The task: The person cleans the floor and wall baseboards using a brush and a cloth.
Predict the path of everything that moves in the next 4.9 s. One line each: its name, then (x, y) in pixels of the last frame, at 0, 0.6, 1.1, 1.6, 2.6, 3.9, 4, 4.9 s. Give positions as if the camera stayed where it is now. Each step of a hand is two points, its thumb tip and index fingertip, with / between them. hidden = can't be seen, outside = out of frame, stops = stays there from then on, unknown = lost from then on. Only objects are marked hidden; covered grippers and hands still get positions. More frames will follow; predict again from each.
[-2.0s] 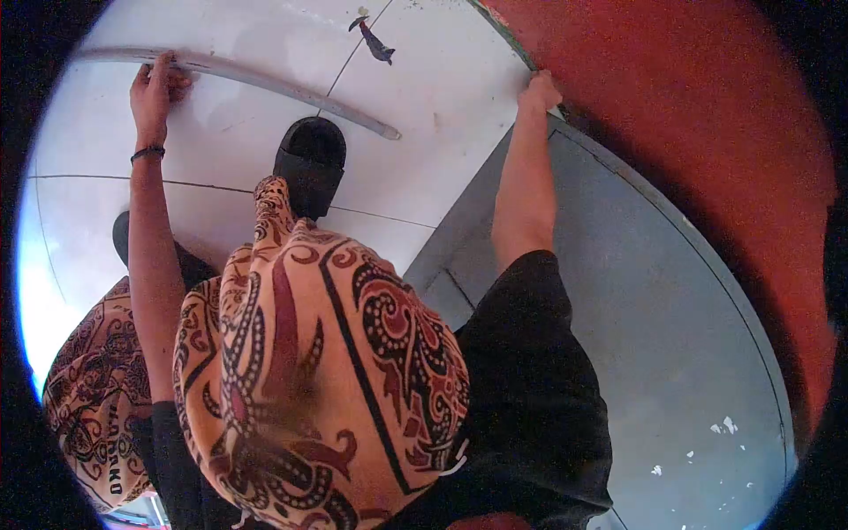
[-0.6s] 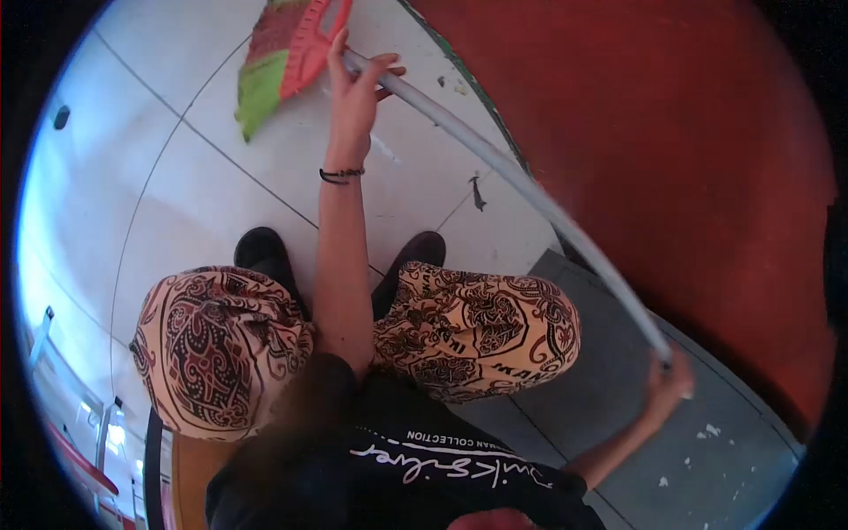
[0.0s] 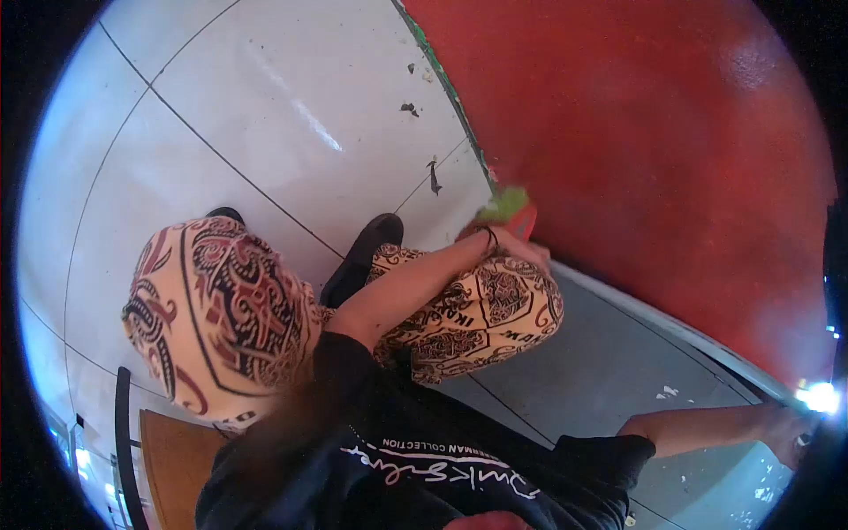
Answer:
broom with grey handle and red-green head: (570, 272) (553, 163) (590, 121) (585, 186) (374, 53) (418, 83) stops
left hand: (553, 279)/(546, 271) (496, 177)/(482, 163) (494, 89)/(498, 75) (522, 207)/(522, 204) (392, 18)/outside (416, 64)/(416, 58) (409, 62)/(408, 55) (418, 66)/(416, 57)

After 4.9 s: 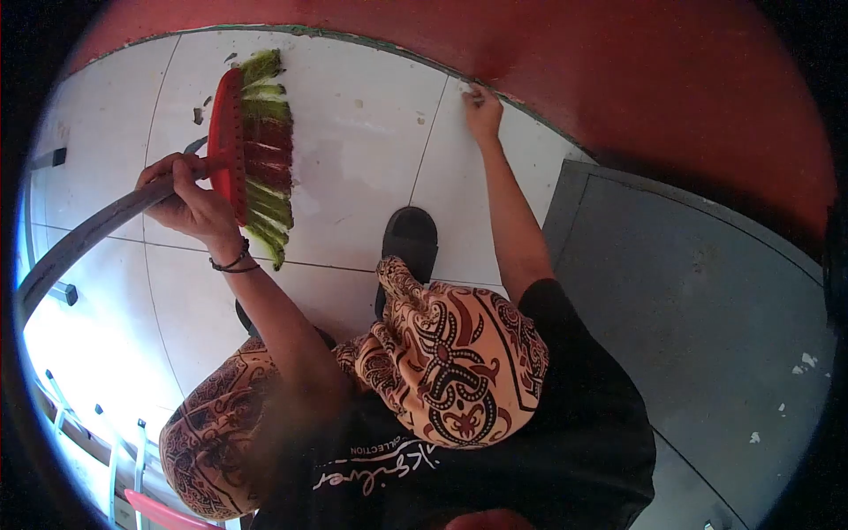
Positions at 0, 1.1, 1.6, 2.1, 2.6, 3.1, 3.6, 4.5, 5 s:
left hand: (176, 162)/(164, 163) (185, 153)/(171, 155) (200, 149)/(188, 152) (208, 146)/(194, 142) (210, 141)/(193, 144) (212, 142)/(195, 140) (226, 138)/(215, 133) (225, 138)/(210, 136) (226, 135)/(207, 133)
right hand: (466, 95)/(469, 86) (456, 93)/(460, 85) (445, 98)/(453, 86) (453, 95)/(455, 91) (429, 120)/(436, 109) (419, 128)/(419, 125) stops

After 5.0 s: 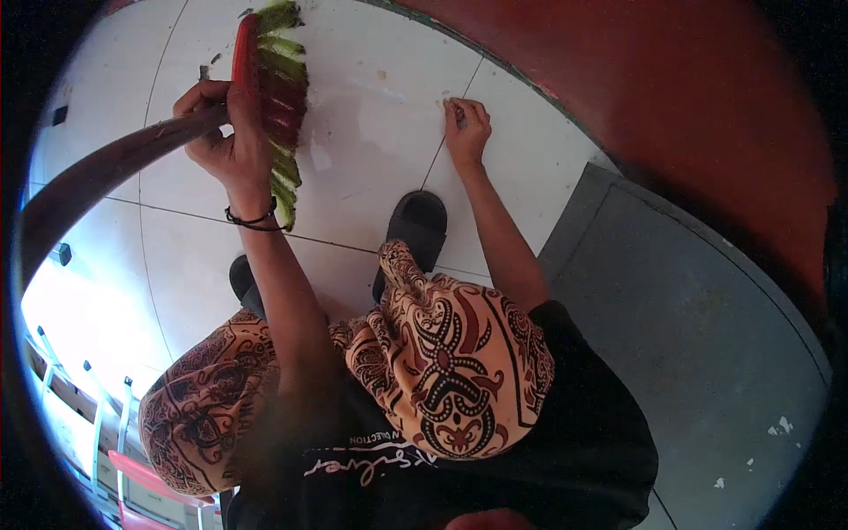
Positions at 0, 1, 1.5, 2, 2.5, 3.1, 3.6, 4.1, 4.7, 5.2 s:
broom with grey handle and red-green head: (209, 119) (224, 97) (227, 118) (312, 122) (271, 116) (307, 67) (292, 96) hidden hidden hidden
left hand: (236, 87)/(215, 84) (253, 68)/(235, 67) (219, 93)/(206, 92) (215, 131)/(214, 127) (210, 108)/(192, 100) (291, 25)/(284, 19) (165, 12)/outside unknown
right hand: (448, 107)/(451, 105) (455, 104)/(458, 103) (451, 155)/(448, 168) (428, 182)/(438, 181) (523, 188)/(549, 186) (493, 279)/(477, 271) (524, 409)/(607, 389) (572, 409)/(626, 359) unknown

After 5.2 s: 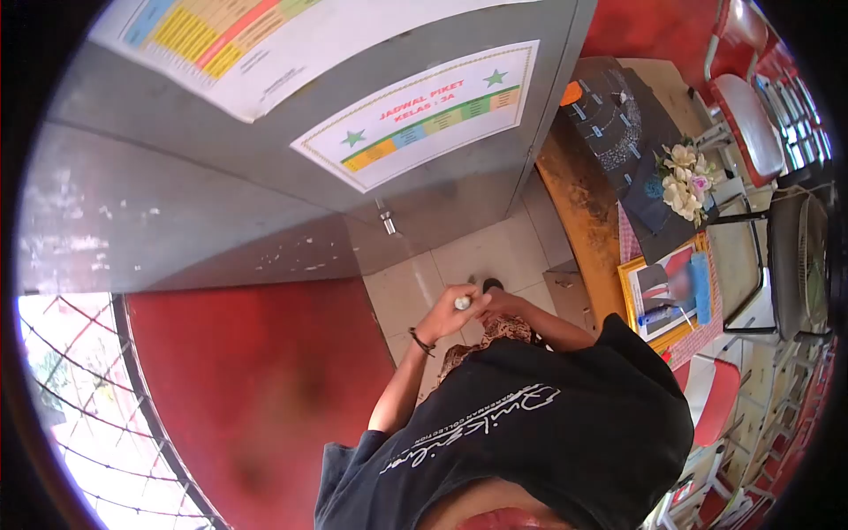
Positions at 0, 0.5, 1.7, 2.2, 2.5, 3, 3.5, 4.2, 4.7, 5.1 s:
broom with grey handle and red-green head: (461, 303) (498, 258) (511, 278) (525, 221) (520, 244) (530, 285) (530, 213) (526, 237) (518, 327) (515, 302)
left hand: (488, 301)/(474, 308) (518, 349)/(510, 331) (393, 206)/(385, 193) (387, 206)/(381, 198) (379, 205)/(376, 205) (384, 216)/(390, 215) (407, 231)/(405, 226) (413, 231)/(405, 230) (411, 228)/(406, 229) (416, 226)/(412, 227)
right hand: (474, 315)/(478, 317) (494, 295)/(496, 279) (483, 324)/(484, 324) (513, 247)/(514, 244) (515, 300)/(518, 301) (511, 353)/(514, 353) (522, 235)/(523, 235) (517, 271)/(520, 270) (487, 396)/(488, 397) (483, 367)/(483, 370)

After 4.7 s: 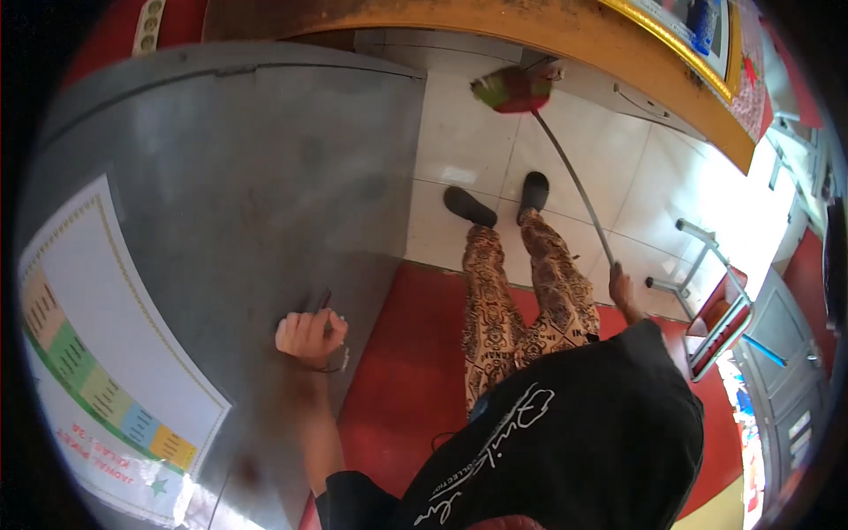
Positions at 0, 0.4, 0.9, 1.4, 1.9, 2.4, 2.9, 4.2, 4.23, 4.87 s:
broom with grey handle and red-green head: (567, 164) (536, 147) (598, 216) (582, 197) (610, 282) (575, 244) (610, 272) (571, 278) (568, 273) (625, 305)
left hand: (325, 311)/(324, 316) (325, 305)/(324, 306) (349, 304)/(349, 311) (378, 330)/(375, 336) (373, 326)/(369, 329) (373, 319)/(367, 320) (371, 322)/(365, 330) stops
right hand: (610, 267)/(612, 265) (579, 248)/(582, 248) (614, 308)/(619, 308) (581, 294)/(582, 283) (611, 352)/(614, 345) (583, 319)/(585, 313) (628, 339)/(629, 337) (615, 358)/(616, 351) (610, 353)/(612, 345) (648, 366)/(647, 369)

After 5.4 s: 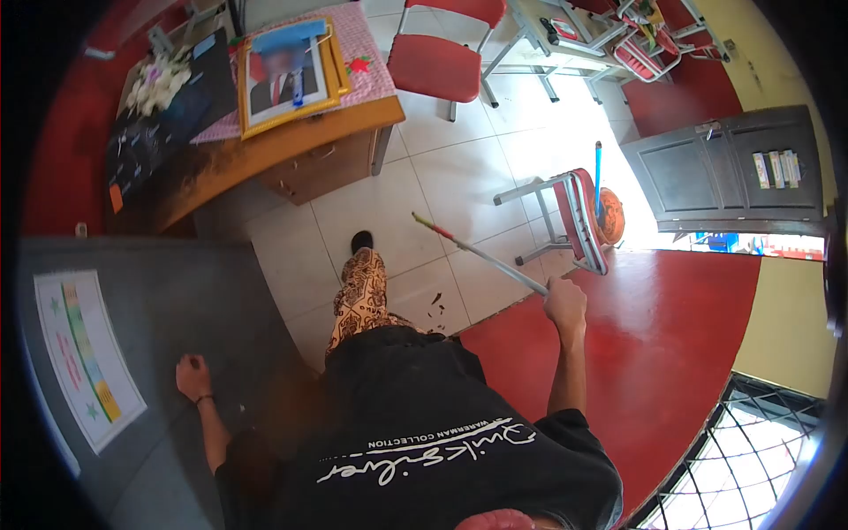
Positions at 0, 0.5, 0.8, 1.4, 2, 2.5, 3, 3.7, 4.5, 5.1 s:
broom with grey handle and red-green head: (488, 258) (515, 161) (529, 68) (492, 7) outside outside hidden hidden outside hidden
left hand: (195, 356)/(192, 360) (304, 228)/(300, 220) (449, 78)/(446, 69) (498, 8)/(498, 7) outside outside outside outside outside outside
right hand: (552, 293)/(553, 291) (563, 162)/(563, 162) (552, 70)/(552, 73) outside (571, 1)/(571, 3) outside outside outside outside outside

